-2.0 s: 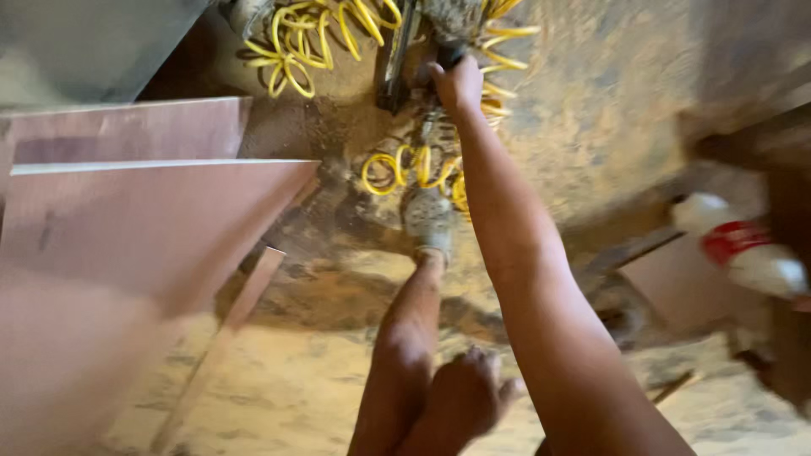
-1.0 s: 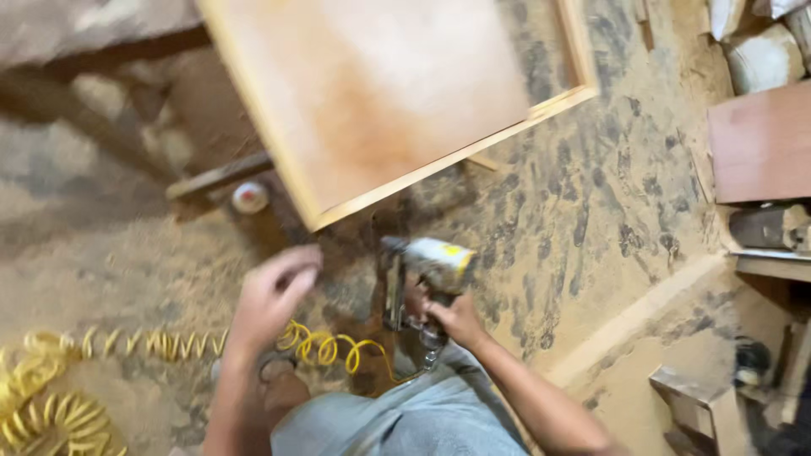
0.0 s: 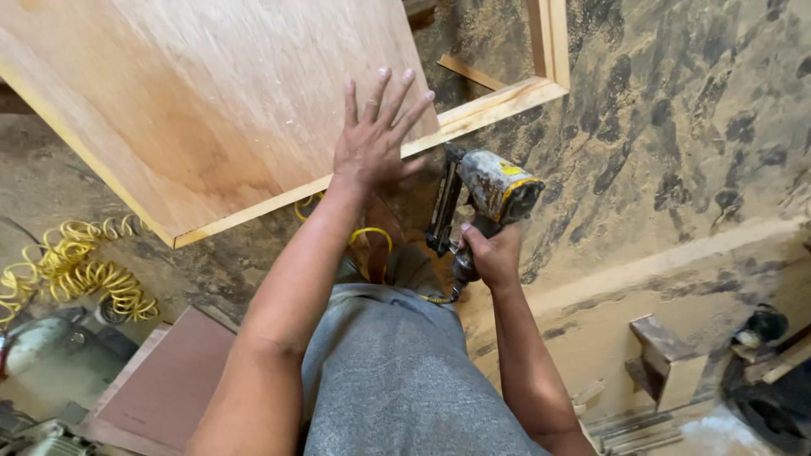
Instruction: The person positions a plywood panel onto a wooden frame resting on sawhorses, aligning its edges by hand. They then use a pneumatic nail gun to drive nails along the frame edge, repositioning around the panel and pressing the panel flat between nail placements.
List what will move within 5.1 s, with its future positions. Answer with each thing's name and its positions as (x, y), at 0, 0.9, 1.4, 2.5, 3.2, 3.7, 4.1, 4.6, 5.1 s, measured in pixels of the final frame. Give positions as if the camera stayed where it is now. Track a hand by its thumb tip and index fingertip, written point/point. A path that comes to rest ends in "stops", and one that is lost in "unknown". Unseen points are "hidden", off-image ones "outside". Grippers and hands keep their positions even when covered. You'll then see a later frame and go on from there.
pneumatic nail gun: (482, 205) (218, 176) outside (59, 206) stops
long light plywood panel: (228, 89) (228, 89) (228, 89) (328, 121) (347, 137) (346, 131) (359, 133) outside outside
left hand: (429, 162)/(430, 95) (231, 211)/(212, 185) (165, 206)/(144, 179) (193, 215)/(177, 196) (187, 224)/(171, 202) (192, 216)/(173, 200) (188, 213)/(171, 195) (207, 191)/(187, 177) (213, 171)/(194, 149)
right hand: (466, 226)/(467, 228) (305, 192)/(311, 172) (73, 138)/(82, 92) (420, 25)/(445, 62) (438, 40)/(460, 65) (410, 40)/(448, 66) (411, 40)/(452, 64) (388, 44)/(416, 15) (258, 86)/(256, 58)

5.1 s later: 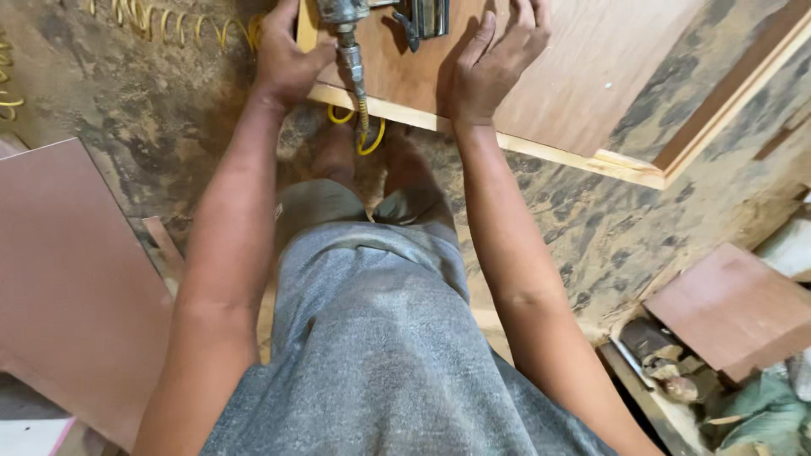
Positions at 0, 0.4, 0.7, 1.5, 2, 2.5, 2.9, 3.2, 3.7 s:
pneumatic nail gun: (374, 15) (374, 15) outside hidden hidden hidden hidden hidden hidden
left hand: (339, 41)/(333, 1) (359, 9)/outside (278, 66)/(243, 3) outside unknown
right hand: (492, 10)/outside outside outside outside unknown

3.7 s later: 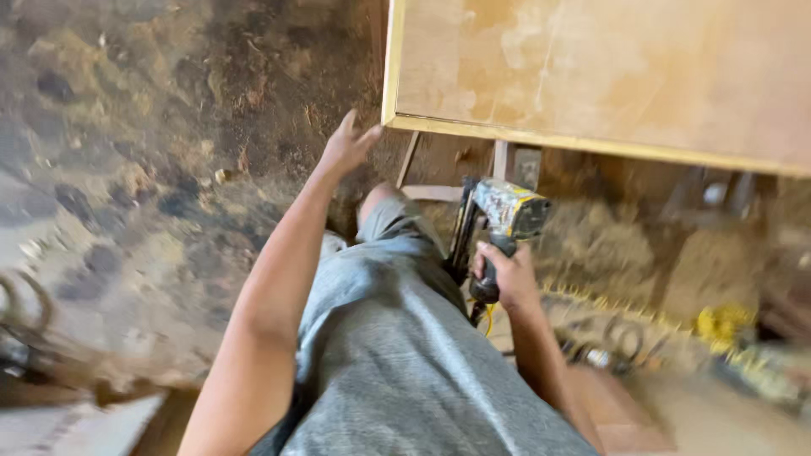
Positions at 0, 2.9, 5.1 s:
pneumatic nail gun: (499, 231) (405, 224) (476, 30)
left hand: (388, 127)/(357, 97) (373, 25)/outside outside
right hand: (479, 240)/(481, 241) (399, 230)/(405, 221) outside

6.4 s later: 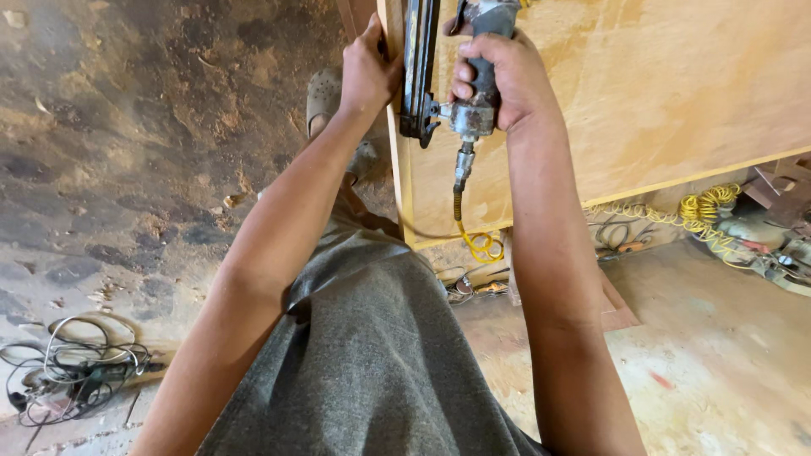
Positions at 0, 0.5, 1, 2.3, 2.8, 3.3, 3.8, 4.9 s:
pneumatic nail gun: (466, 44) (462, 49) (500, 198) (535, 364) (643, 363) (737, 320) outside outside
left hand: (404, 45)/(388, 25) (405, 42)/(389, 25) (409, 64)/(359, 11) (560, 250)/(578, 245) (638, 246)/(630, 242) (721, 240)/(711, 235) outside outside
right hand: (467, 47)/(453, 32) (463, 51)/(456, 40) (488, 223)/(489, 222) (531, 358)/(530, 358) (633, 357)/(635, 359) (725, 318)/(721, 320) outside outside

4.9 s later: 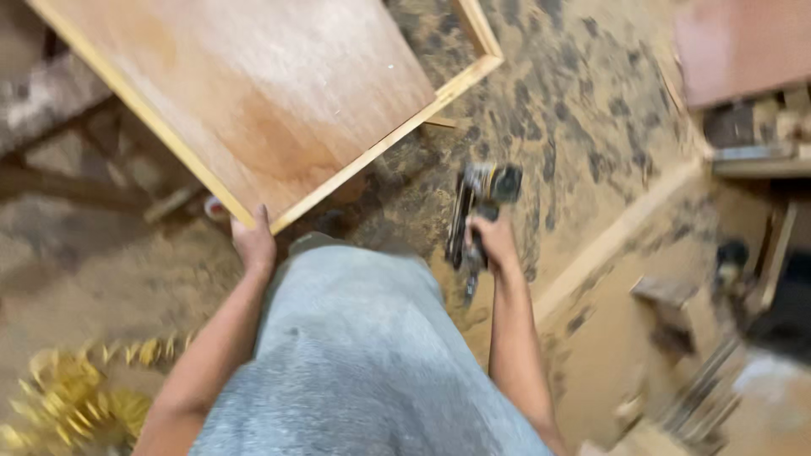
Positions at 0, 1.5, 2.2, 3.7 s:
pneumatic nail gun: (482, 209) (490, 81) (444, 117) (326, 163)
left hand: (263, 202)/(240, 198) (258, 197)/(243, 197) (259, 197)/(242, 194) (265, 180)/(246, 189)
right hand: (470, 220)/(469, 220) (494, 99)/(495, 96) (457, 141)/(452, 133) (356, 174)/(347, 173)

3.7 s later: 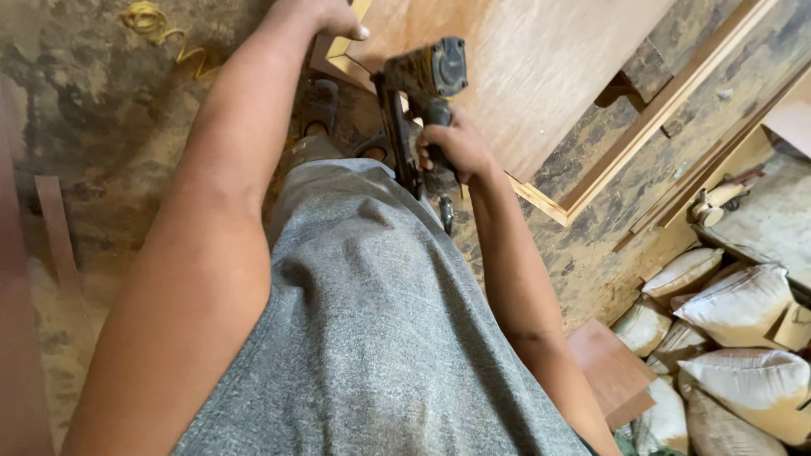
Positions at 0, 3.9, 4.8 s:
pneumatic nail gun: (423, 101) (526, 212) (485, 203)
left hand: (368, 34)/(346, 14) (332, 31)/(320, 8) (430, 162)/(461, 153)
right hand: (423, 138)/(420, 127) (521, 228)/(524, 228) (477, 224)/(481, 223)

